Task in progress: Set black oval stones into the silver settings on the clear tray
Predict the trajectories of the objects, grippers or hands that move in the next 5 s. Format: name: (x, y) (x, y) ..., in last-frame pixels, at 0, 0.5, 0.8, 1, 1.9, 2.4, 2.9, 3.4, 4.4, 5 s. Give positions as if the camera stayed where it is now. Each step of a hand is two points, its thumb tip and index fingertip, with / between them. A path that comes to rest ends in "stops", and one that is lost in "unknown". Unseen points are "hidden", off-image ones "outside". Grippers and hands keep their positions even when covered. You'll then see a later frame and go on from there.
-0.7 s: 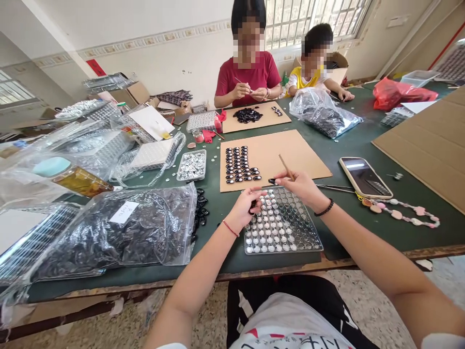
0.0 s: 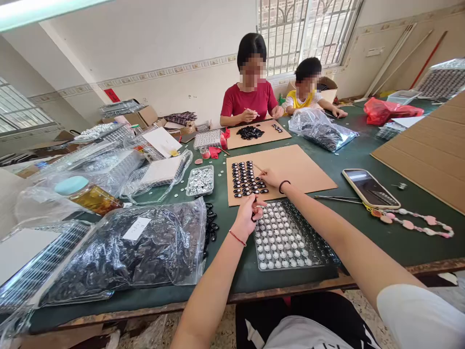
thin wooden picker stick: (259, 169) (279, 175) (290, 188) (278, 204) (283, 208) (281, 204) (288, 219) (289, 223) (269, 210) (271, 212)
black oval piece: (255, 206) (249, 198) (256, 200) (265, 208) hidden hidden hidden hidden hidden hidden
left hand: (254, 193)/(257, 196) (249, 188)/(248, 196) (260, 192)/(258, 197) (274, 207)/(275, 207) (280, 221)/(281, 218) (281, 217)/(280, 211) (278, 216)/(279, 210) (273, 211)/(272, 209) (273, 221)/(274, 219) (272, 220)/(273, 215)
right hand: (260, 177)/(260, 178) (276, 180)/(274, 190) (288, 194)/(291, 205) (283, 208)/(280, 208) (287, 212)/(285, 213) (291, 210)/(288, 211) (299, 224)/(298, 227) (302, 226)/(301, 230) (276, 212)/(275, 212) (280, 211)/(278, 212)

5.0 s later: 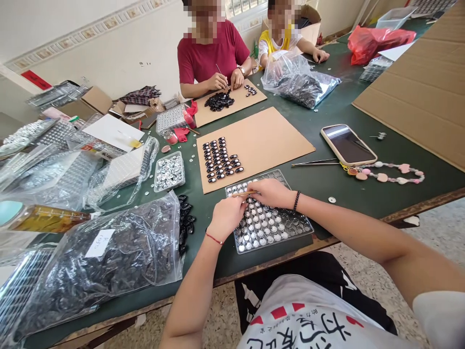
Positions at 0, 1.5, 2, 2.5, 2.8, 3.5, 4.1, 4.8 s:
thin wooden picker stick: (244, 195) (257, 173) (264, 164) (286, 172) (287, 173) (288, 170) (280, 178) (268, 183)
black oval piece: hidden hidden hidden hidden hidden hidden (237, 187) (246, 190)
left hand: (246, 204)/(248, 197) (255, 192)/(259, 194) (264, 199)/(267, 196) (249, 188)/(252, 183) (248, 188)/(252, 183) (191, 176)/(198, 174) (246, 188)/(242, 181) (255, 193)/(252, 185)
right hand: (253, 193)/(252, 193) (254, 188)/(256, 189) (261, 177)/(261, 184) (278, 175)/(266, 184) (271, 177)/(262, 184) (274, 174)/(264, 182) (266, 182)/(257, 187) (259, 188)/(253, 188)

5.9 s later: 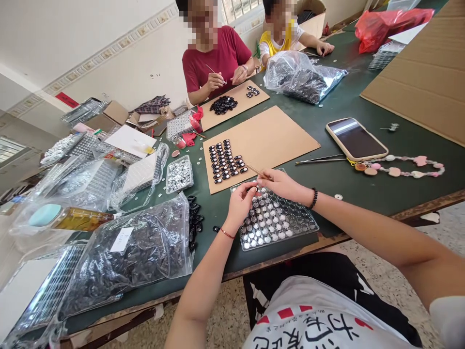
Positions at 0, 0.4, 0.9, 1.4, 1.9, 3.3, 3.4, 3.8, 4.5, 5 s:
thin wooden picker stick: (257, 173) (256, 177) (252, 158) (247, 162) (273, 160) (263, 186) (263, 184) (266, 182) (272, 177) (273, 178)
black oval piece: (252, 189) (250, 189) (251, 168) stops
black oval piece: hidden hidden (219, 194) (217, 186) (230, 185) (241, 193) (241, 193) hidden hidden hidden
left hand: (255, 189)/(257, 185) (261, 193)/(255, 181) (216, 191)/(211, 189) (222, 187)/(215, 180) (234, 184)/(230, 180) (251, 189)/(250, 195) (250, 189)/(250, 196) (243, 187)/(243, 198) (245, 184)/(247, 200) (254, 221)/(248, 219)
right hand: (259, 181)/(261, 186) (258, 190)/(254, 190) (256, 166)/(252, 166) (252, 166)/(253, 169) (266, 159)/(262, 170) (256, 190)/(254, 190) (256, 188)/(255, 189) (258, 187)/(257, 188) (262, 179)/(260, 180) (261, 181)/(260, 183)

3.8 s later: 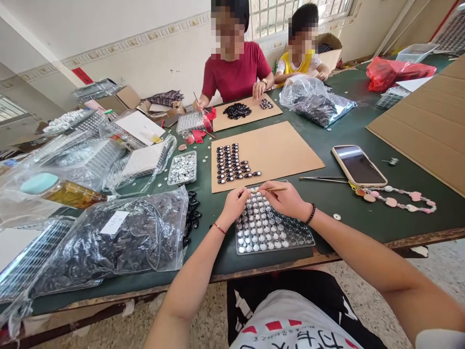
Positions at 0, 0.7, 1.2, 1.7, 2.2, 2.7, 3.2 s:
thin wooden picker stick: (272, 189) (278, 184) (279, 186) (276, 186) (283, 192) (278, 192) (275, 193)
black oval piece: hidden hidden hidden (248, 214) (246, 198) (251, 196) (252, 196)
left hand: (247, 190)/(245, 200) (250, 188)/(249, 203) (253, 225)/(247, 222) (252, 222)/(257, 216) (257, 199)/(255, 197) (258, 199)/(259, 190) (260, 201)/(261, 191)

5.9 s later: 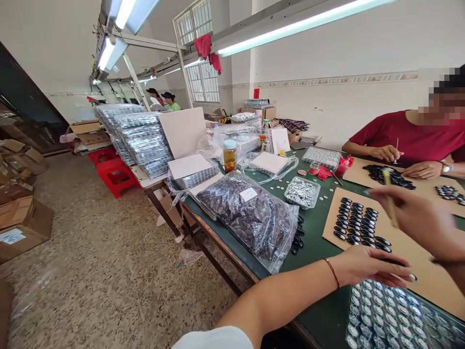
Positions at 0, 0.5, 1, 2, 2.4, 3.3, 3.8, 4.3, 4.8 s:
thin wooden picker stick: (390, 198) outside outside outside outside outside outside outside outside
black oval piece: (396, 262) (396, 271) (396, 281) (408, 295) (411, 298) (412, 299) (412, 301) stops
left hand: (407, 276)/(420, 270) (408, 270)/(410, 271) (437, 303)/(433, 299) (451, 324)/(439, 309) (460, 330)/(444, 314) (453, 321)/(451, 316) (461, 331)/(449, 317) (460, 332)/(452, 318) (444, 312)/(448, 315)
right hand: (374, 197)/(373, 194) outside/(463, 244) outside outside outside outside outside outside outside/(456, 333)

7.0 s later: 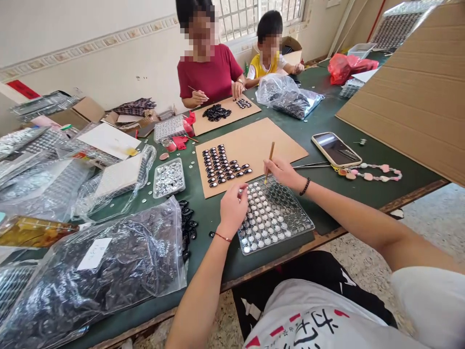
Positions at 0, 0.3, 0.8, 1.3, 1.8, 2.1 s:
thin wooden picker stick: (270, 161) (267, 189) (271, 184) (275, 183) (282, 177) (291, 167)
black oval piece: (240, 192) (243, 194) (253, 200) (253, 196) (254, 192) hidden
left hand: (246, 191)/(249, 187) (249, 191)/(251, 188) (263, 195)/(263, 198) (251, 190)/(253, 198) (261, 194)/(259, 188) (204, 177)/(198, 170)
right hand: (264, 161)/(264, 174) (264, 198)/(273, 204) (265, 191)/(264, 194) (264, 188)/(262, 191) (267, 183)/(265, 188) (277, 168)/(272, 176)

